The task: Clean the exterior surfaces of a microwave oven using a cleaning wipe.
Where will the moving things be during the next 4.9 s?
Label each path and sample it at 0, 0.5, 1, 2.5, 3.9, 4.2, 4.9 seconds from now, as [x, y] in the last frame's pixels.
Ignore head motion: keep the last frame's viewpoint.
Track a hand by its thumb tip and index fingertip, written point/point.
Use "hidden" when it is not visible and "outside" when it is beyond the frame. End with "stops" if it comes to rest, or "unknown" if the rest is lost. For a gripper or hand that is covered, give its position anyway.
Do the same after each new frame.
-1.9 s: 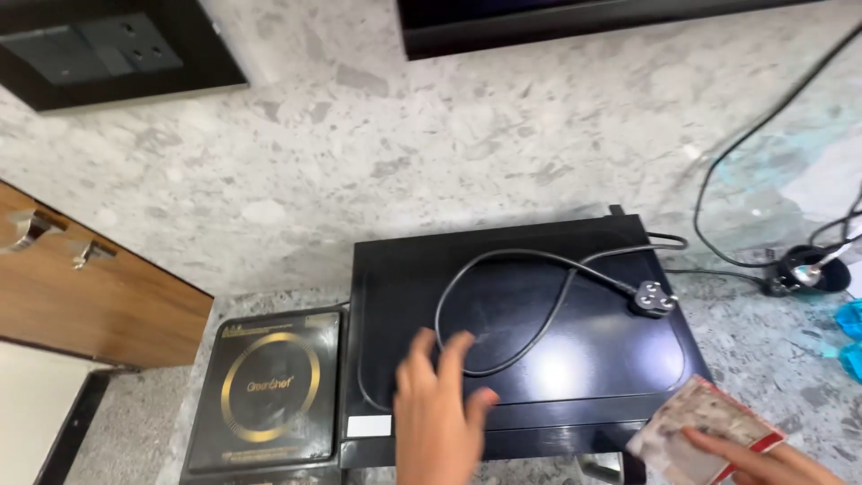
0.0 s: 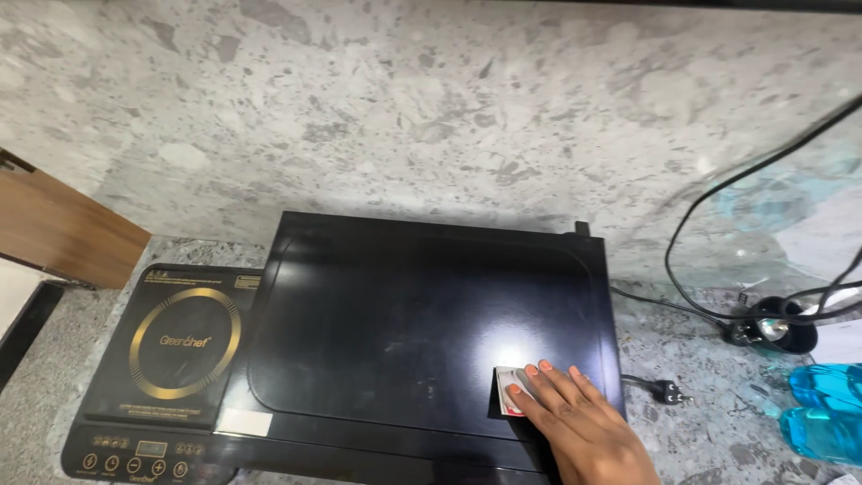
white and red cleaning wipe: [519, 392] [511, 370] [441, 395] [303, 238] [268, 370] [316, 300] [589, 262]
right hand: [551, 411]/[524, 380] [505, 402]/[499, 348] [419, 424]/[430, 372] [256, 287]/[290, 224] [243, 412]/[237, 357] [278, 346]/[289, 288] [523, 265]/[582, 228]

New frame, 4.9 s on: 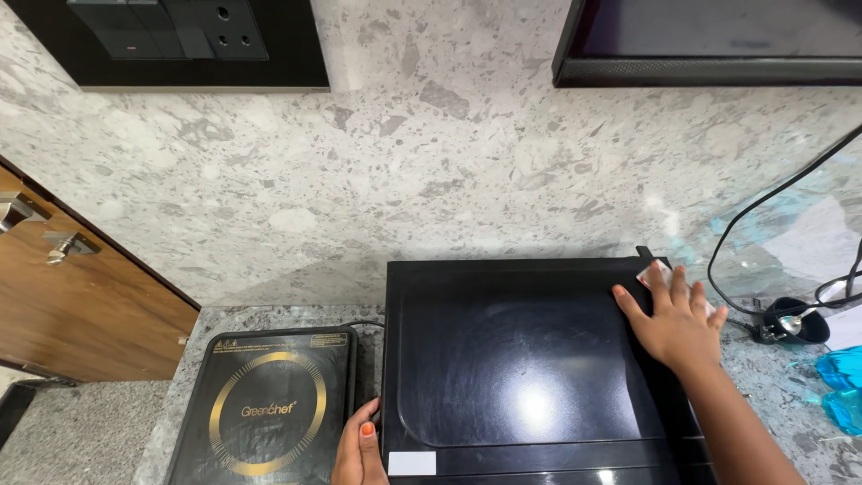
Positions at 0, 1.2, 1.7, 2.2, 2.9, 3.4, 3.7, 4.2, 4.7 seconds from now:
white and red cleaning wipe: [669, 287] [501, 256] [686, 397] [647, 275] [698, 405] [605, 258] [478, 269] [414, 447] [631, 421]
right hand: [613, 295]/[652, 261] [483, 275]/[487, 242] [669, 419]/[674, 368] [632, 295]/[638, 260] [666, 423]/[673, 369] [576, 275]/[590, 243] [446, 286]/[457, 250] outside/[372, 452] [612, 464]/[600, 405]

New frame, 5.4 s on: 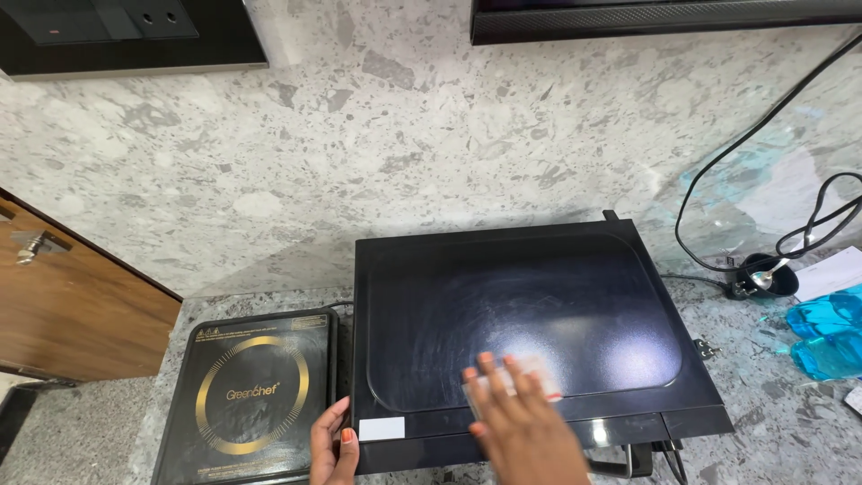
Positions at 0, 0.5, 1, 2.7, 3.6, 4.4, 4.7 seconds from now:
white and red cleaning wipe: [509, 387] [506, 393] [698, 376] [357, 323] [428, 270] [574, 250] [475, 306]
left hand: [348, 427]/[343, 402] [348, 424]/[344, 401] [420, 409]/[340, 370] unknown
right hand: [472, 426]/[474, 368] [477, 448]/[477, 384] [670, 392]/[673, 348] [352, 345]/[339, 300] [417, 287]/[421, 245] [559, 266]/[569, 228] [478, 317]/[482, 272]

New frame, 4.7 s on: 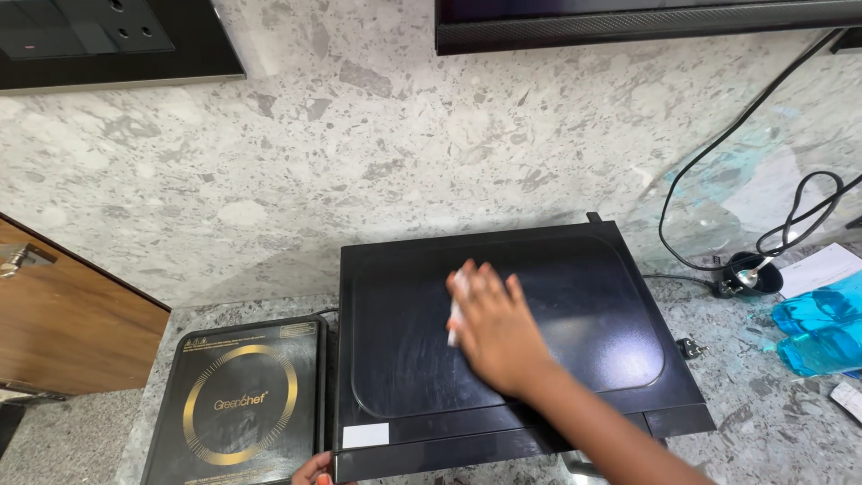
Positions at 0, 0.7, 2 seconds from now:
white and red cleaning wipe: [461, 307] [530, 288] [579, 343]
left hand: [330, 468]/[341, 449] [324, 459]/[323, 441] [607, 388]/[565, 333]
right hand: [464, 318]/[467, 273] [518, 305]/[526, 261] [612, 384]/[600, 344]

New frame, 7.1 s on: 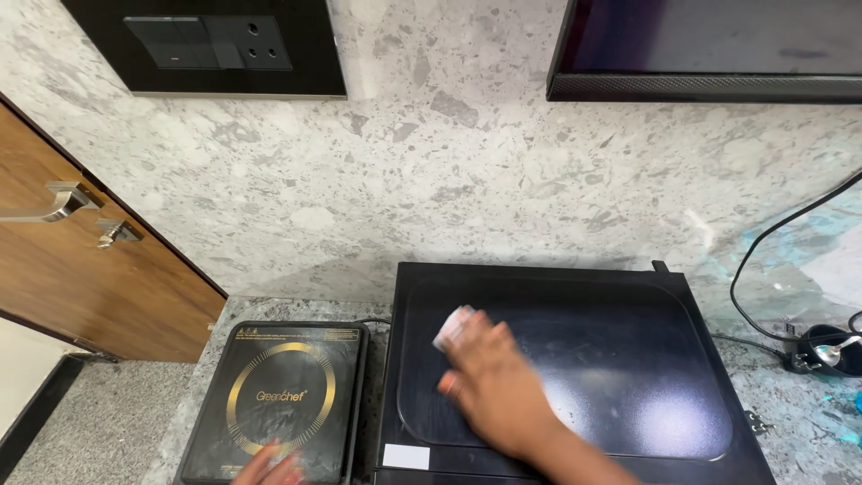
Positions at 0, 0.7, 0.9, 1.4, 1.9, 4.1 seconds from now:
white and red cleaning wipe: [457, 330] [431, 306] [414, 388] [414, 277] [411, 443] [437, 440]
right hand: [454, 379]/[463, 331] [436, 334]/[425, 318] [433, 402]/[414, 383] [426, 301]/[410, 274] [436, 462]/[406, 431] [461, 461]/[440, 429]

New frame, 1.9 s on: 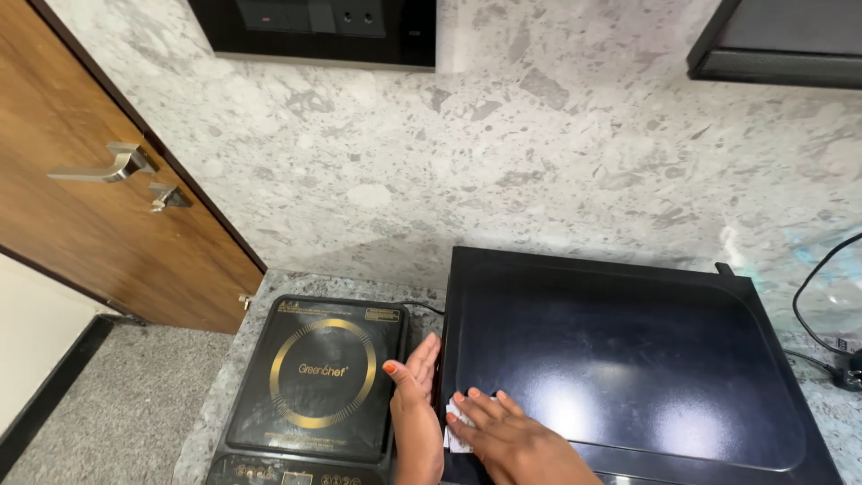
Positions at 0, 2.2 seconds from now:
white and red cleaning wipe: [459, 426] [484, 426]
right hand: [484, 448]/[456, 414] [507, 449]/[488, 415]

